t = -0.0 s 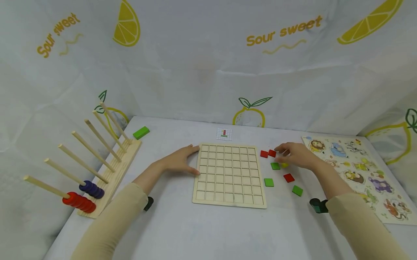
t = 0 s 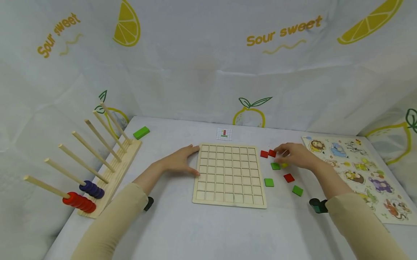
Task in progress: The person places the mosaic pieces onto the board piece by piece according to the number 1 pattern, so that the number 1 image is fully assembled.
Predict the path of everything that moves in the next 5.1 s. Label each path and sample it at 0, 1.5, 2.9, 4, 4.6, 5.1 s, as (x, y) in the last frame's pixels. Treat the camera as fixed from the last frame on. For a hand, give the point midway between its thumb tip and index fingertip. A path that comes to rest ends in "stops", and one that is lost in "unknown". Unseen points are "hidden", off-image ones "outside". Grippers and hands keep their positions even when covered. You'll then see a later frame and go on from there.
small yellow mosaic piece: (284, 165) (284, 163) (282, 159) (246, 150) (226, 153) (219, 155)
right hand: (279, 158) (288, 165) (286, 160) (251, 149) (231, 152) (223, 153)

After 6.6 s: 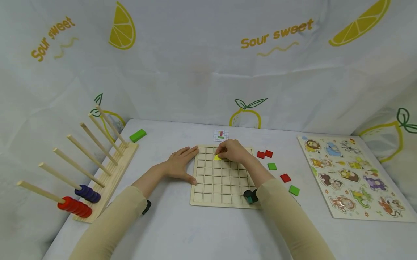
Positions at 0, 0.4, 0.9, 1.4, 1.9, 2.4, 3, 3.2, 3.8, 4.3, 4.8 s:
right hand: (222, 156) (222, 156) (233, 150) (260, 143) (272, 146) (274, 152) (274, 153) (273, 154) (274, 154) (274, 153) (271, 147)

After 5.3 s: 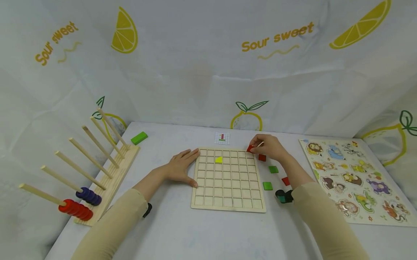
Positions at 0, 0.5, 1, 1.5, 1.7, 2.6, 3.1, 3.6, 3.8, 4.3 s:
red square mosaic tile: (250, 149) (236, 151) (228, 156) (227, 159) stops
right hand: (256, 149) (242, 150) (234, 154) (231, 157) (231, 158) (231, 160) (231, 158) (242, 151) (249, 149) (261, 150)

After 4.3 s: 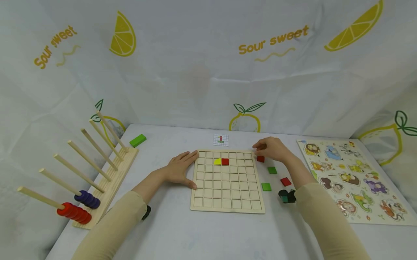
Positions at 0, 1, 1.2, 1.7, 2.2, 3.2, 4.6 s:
red square mosaic tile: (261, 159) (260, 158) (259, 158) (259, 158) (259, 156) (241, 156) (226, 166)
right hand: (259, 151) (264, 158) (265, 158) (265, 159) (265, 155) (247, 154) (231, 165)

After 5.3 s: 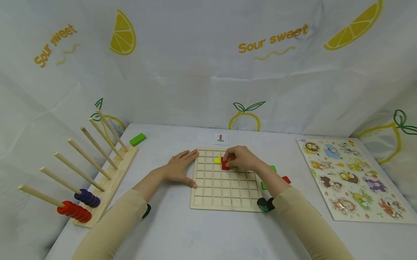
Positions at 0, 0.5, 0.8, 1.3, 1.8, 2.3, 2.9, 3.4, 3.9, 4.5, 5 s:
right hand: (230, 165) (229, 166) (230, 167) (230, 167) (236, 159) (254, 158) (277, 167) (288, 176) (289, 180) stops

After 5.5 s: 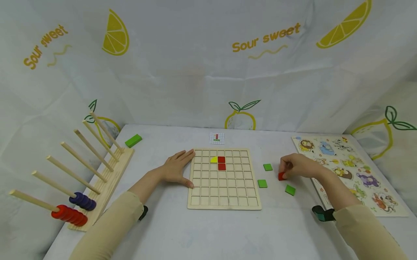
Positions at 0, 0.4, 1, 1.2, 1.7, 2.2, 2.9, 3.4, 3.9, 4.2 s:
red square mosaic tile: (281, 176) (272, 173) (251, 170) (245, 169) (230, 167) (222, 170) (222, 174) stops
right hand: (288, 176) (278, 173) (256, 171) (249, 169) (234, 165) (227, 168) (228, 173) stops

